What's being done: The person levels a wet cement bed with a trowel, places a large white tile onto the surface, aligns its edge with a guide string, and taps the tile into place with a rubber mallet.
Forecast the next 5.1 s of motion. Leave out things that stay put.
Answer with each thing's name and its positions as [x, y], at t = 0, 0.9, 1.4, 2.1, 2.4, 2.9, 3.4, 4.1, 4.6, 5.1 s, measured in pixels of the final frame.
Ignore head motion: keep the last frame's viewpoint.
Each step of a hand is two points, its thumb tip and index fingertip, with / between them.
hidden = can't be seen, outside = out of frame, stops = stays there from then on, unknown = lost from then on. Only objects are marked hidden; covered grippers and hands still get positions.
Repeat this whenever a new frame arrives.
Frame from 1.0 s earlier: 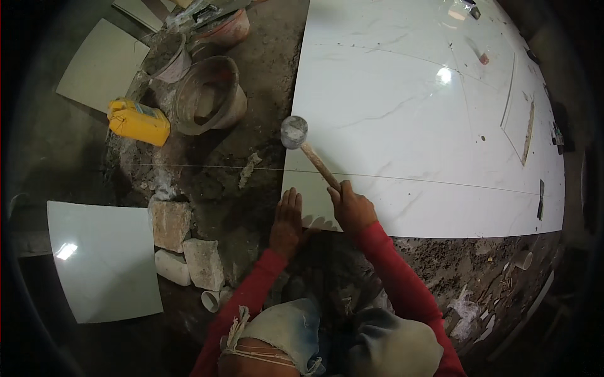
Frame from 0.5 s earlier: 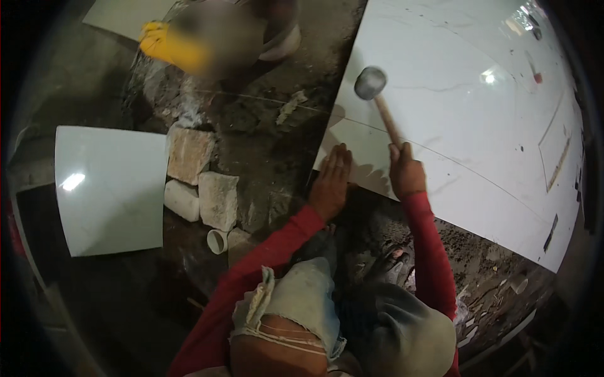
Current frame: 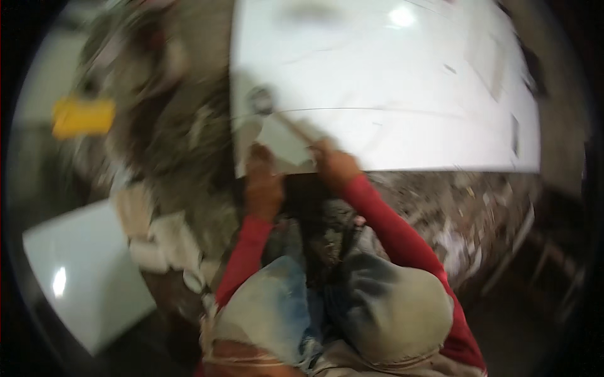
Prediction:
rubber mallet with wooden handle: [275, 112] [364, 119] [346, 78] [443, 224] [451, 217] stops
thin guide string: [330, 108] [330, 108] [330, 108] [330, 108] [330, 108] [317, 112] [340, 114] [356, 107] stops
left hand: [287, 173]/[271, 148] [282, 172]/[265, 146] [279, 173]/[263, 147] [229, 171]/[233, 178] [225, 165]/[228, 171] [233, 118]/[225, 111] [231, 117]/[225, 117] [236, 159]/[234, 155] [233, 176]/[235, 173] [230, 177]/[232, 177]
right hand: [318, 156]/[325, 146] [363, 168]/[374, 168] [341, 124]/[350, 125] [420, 249]/[428, 251] [431, 208]/[431, 211] [386, 123]/[392, 106] [394, 127]/[399, 116] [428, 178]/[423, 173] [436, 178]/[428, 173] [436, 171]/[438, 170]

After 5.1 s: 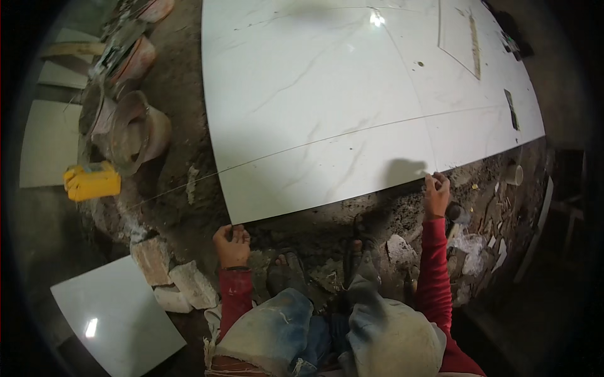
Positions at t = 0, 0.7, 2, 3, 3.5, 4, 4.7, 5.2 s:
large white marbled tile: [313, 107] [314, 112] [312, 104] [310, 91] [304, 88] [304, 78] [301, 74] [309, 62]
left hand: [228, 224]/[230, 224] [223, 225]/[225, 230] [214, 195]/[227, 210] [197, 166]/[210, 174] [200, 181]/[208, 180] [195, 166]/[202, 164] [211, 188]/[213, 194] [199, 122]/[208, 137]
right hand: [431, 176]/[435, 174] [430, 150]/[440, 151] [440, 128]/[434, 147] [434, 119]/[434, 133] [418, 103]/[425, 115] [406, 79]/[413, 100] [402, 53]/[412, 73] [409, 48]/[416, 68]

